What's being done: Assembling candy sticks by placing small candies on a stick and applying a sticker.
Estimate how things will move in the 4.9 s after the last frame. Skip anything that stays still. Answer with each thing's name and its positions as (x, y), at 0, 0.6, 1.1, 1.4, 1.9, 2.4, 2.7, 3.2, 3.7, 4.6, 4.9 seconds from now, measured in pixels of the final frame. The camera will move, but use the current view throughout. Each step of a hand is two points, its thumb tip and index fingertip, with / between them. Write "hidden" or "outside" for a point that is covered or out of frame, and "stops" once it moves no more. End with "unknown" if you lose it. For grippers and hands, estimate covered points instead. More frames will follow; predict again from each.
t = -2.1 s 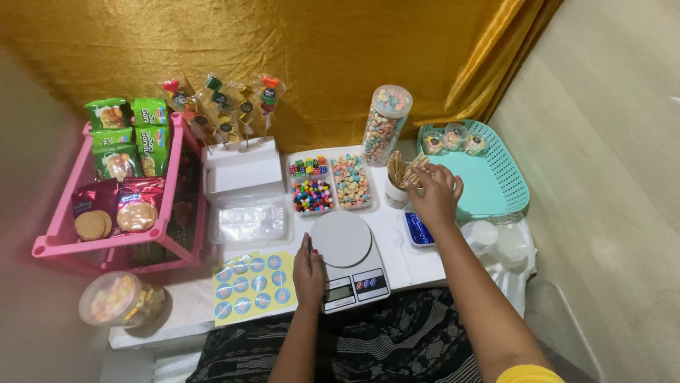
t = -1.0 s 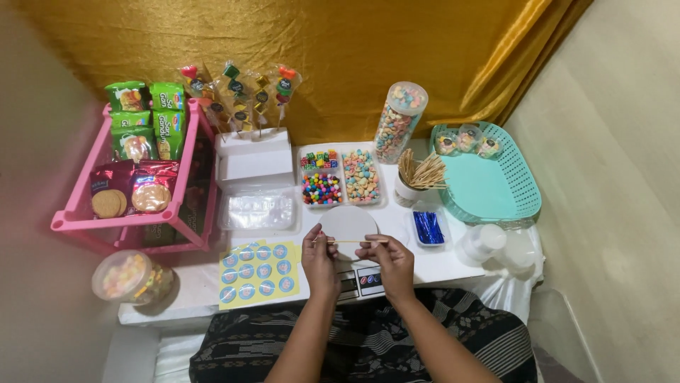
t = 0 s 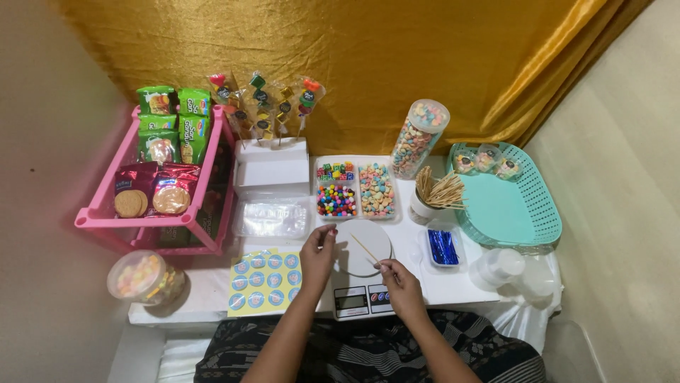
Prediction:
thin wooden stick: (372, 255) (385, 253) (386, 257) (387, 257) (391, 256) (378, 298) (372, 307) stops
yellow cube candy: hidden hidden hidden hidden (338, 190) (343, 262) (342, 269) (343, 280) stops
left hand: (332, 235)/(335, 227) (337, 188)/(338, 167) (330, 172)/(330, 169) (331, 176)/(332, 171) (341, 196)/(344, 185) (338, 268)/(339, 257) (335, 276)/(342, 268) (339, 283)/(342, 267) (336, 281)/(335, 261) (341, 283)/(339, 261) (341, 286)/(342, 258)
right hand: (383, 269)/(376, 267) (399, 269)/(391, 266) (401, 272)/(394, 270) (402, 272)/(394, 268) (401, 275)/(394, 267) (391, 320)/(382, 304) (388, 333)/(379, 316) (390, 335)/(381, 320) (388, 336)/(378, 320) (391, 330)/(381, 317) (396, 327)/(387, 315)

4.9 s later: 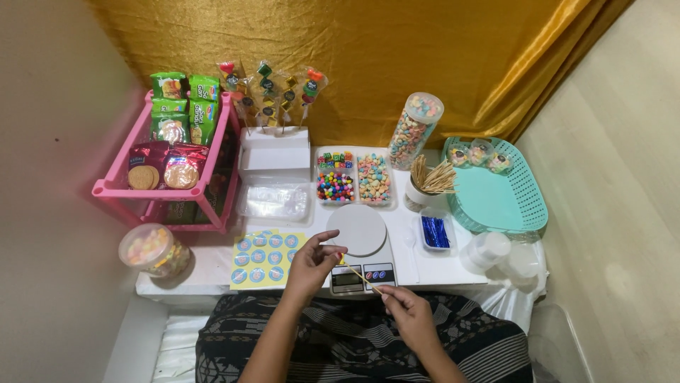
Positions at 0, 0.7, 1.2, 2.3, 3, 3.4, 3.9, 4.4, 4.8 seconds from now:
thin wooden stick: (365, 281) (365, 249) (361, 248) (360, 266) (356, 261) (359, 264) stops
yellow cube candy: (340, 257) (338, 232) (338, 227) (349, 247) (350, 249) (356, 254) (359, 258) stops
left hand: (336, 258)/(337, 233) (336, 232)/(335, 225) (340, 230)/(335, 211) (348, 250)/(349, 254) (351, 253)/(350, 255) (358, 260)/(355, 261) stops
right hand: (387, 299)/(379, 289) (383, 264)/(375, 256) (377, 264)/(368, 255) (367, 282)/(356, 273) (365, 280)/(355, 273) (365, 276)/(361, 267) (366, 271)/(361, 267) stops

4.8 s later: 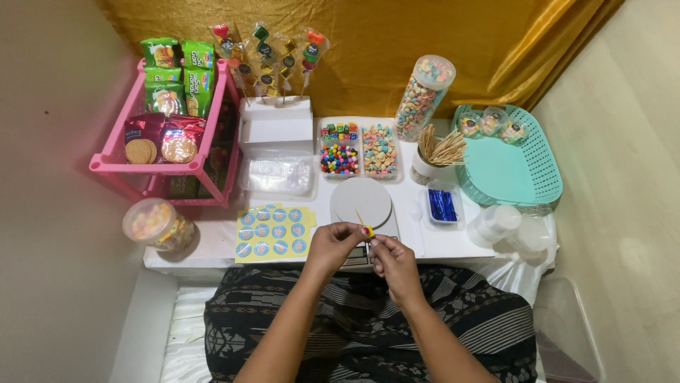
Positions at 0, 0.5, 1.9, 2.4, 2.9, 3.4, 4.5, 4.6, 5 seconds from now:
thin wooden stick: (368, 233) (369, 230) (375, 205) (385, 197) (383, 197) (374, 199) (358, 235) stops
yellow cube candy: (368, 230) (370, 230) (375, 206) (385, 197) (383, 198) (374, 199) (360, 238) stops
green cube candy: hidden hidden hidden hidden hidden (356, 163) (344, 209) (344, 210) (357, 220)
left hand: (367, 233)/(365, 233) (370, 233)/(367, 231) (338, 175)/(336, 169) (333, 132)/(330, 132) (338, 127)/(329, 122) (350, 167)/(352, 159) (340, 212)/(340, 192) (342, 212)/(338, 191) (353, 220)/(343, 199)
right hand: (373, 242)/(368, 237) (375, 240)/(368, 235) (378, 211)/(373, 213) (388, 201)/(379, 206) (386, 201)/(376, 206) (380, 205)/(371, 207) (365, 244)/(357, 247) (365, 245)/(357, 248) (367, 241)/(358, 242)

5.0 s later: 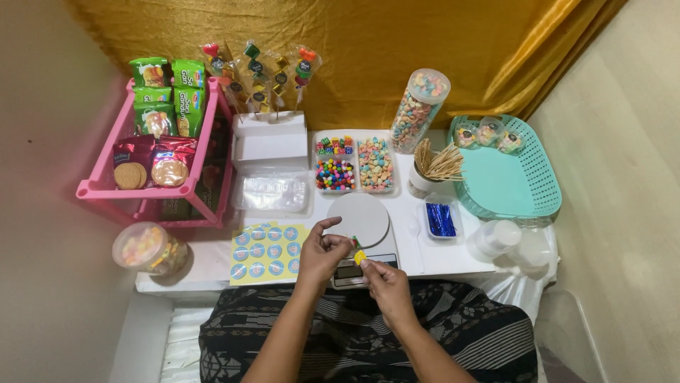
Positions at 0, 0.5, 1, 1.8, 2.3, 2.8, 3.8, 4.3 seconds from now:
thin wooden stick: (360, 257) (363, 254) (363, 254) (362, 250) (363, 244) (378, 229) (378, 231) (364, 247)
yellow cube candy: (360, 257) (363, 255) (363, 254) (363, 251) (365, 247) (379, 231) (378, 233) (365, 249)
green cube candy: (354, 243) (359, 245) (359, 244) (359, 241) (361, 237) (374, 222) (375, 224) (360, 239)
red cube candy: hidden hidden hidden hidden hidden hidden (355, 197) (348, 216)
left hand: (349, 244)/(339, 221) (356, 251)/(355, 234) (357, 249)/(354, 237) (354, 246)/(352, 234) (324, 192)/(324, 187) (333, 151)/(329, 147) (351, 193)/(355, 187) (345, 216)/(350, 208)
right hand: (364, 264)/(355, 264) (367, 262)/(358, 268) (367, 261)/(358, 260) (367, 257)/(358, 260) (369, 252)/(360, 254) (383, 236)/(373, 238) (383, 238)/(374, 239) (370, 253)/(362, 260)

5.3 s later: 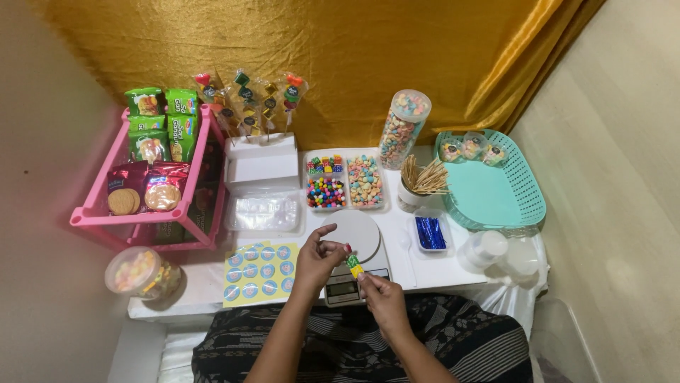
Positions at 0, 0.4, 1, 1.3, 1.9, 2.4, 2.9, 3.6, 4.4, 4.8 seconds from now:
small clear plastic bag: hidden hidden hidden hidden hidden hidden (263, 210) (261, 195) (278, 201) (325, 235)
left hand: (346, 251)/(334, 228) (345, 250)/(343, 237) (345, 255)/(345, 254) (342, 256)/(343, 252) (339, 255)/(341, 253) (281, 220)/(282, 211) (268, 214)/(270, 202) (251, 194)/(248, 189) (274, 201)/(267, 192) (304, 236)/(305, 228)

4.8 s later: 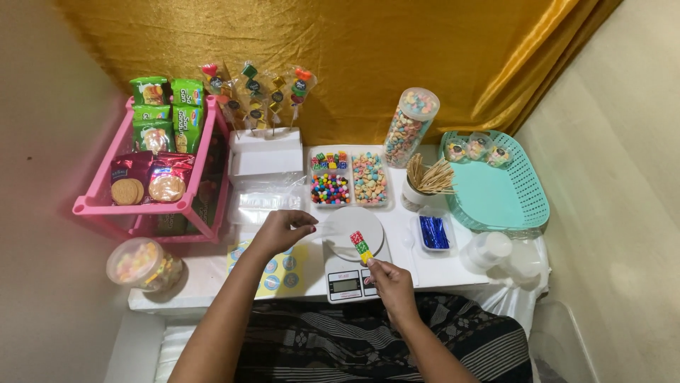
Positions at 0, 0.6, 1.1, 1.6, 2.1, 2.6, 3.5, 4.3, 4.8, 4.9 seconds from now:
thin wooden stick: (365, 255) (364, 260) (363, 265) stops
yellow cube candy: (367, 256) (364, 261) (363, 265) (366, 270) (366, 274) (364, 274) (360, 271) stops
green cube candy: (361, 247) (360, 251) (358, 257) (362, 262) (361, 265) (359, 265) (356, 262) stops
red cube candy: (357, 238) (355, 243) (353, 248) (356, 253) (356, 257) (354, 257) (350, 253) stops
small clear plastic bag: (334, 231) (337, 242) (342, 249) (347, 241) (345, 252) (341, 248) (340, 240) (345, 239) stops
left hand: (312, 231)/(313, 223) (320, 233)/(326, 232) (335, 232)/(338, 237) (340, 222)/(340, 205) (310, 271)/(313, 275) (316, 259)/(315, 260) (347, 257)/(342, 242) (355, 269)/(349, 252) (361, 273)/(353, 258) (361, 274)/(358, 260)
right hand: (371, 262)/(364, 262) (369, 267)/(363, 268) (366, 271)/(362, 273) (370, 275)/(366, 277) (369, 278)/(364, 282) (367, 278)/(362, 283) (364, 277)/(359, 280) (365, 276)/(359, 287) (367, 276)/(364, 293) (367, 276)/(365, 293)

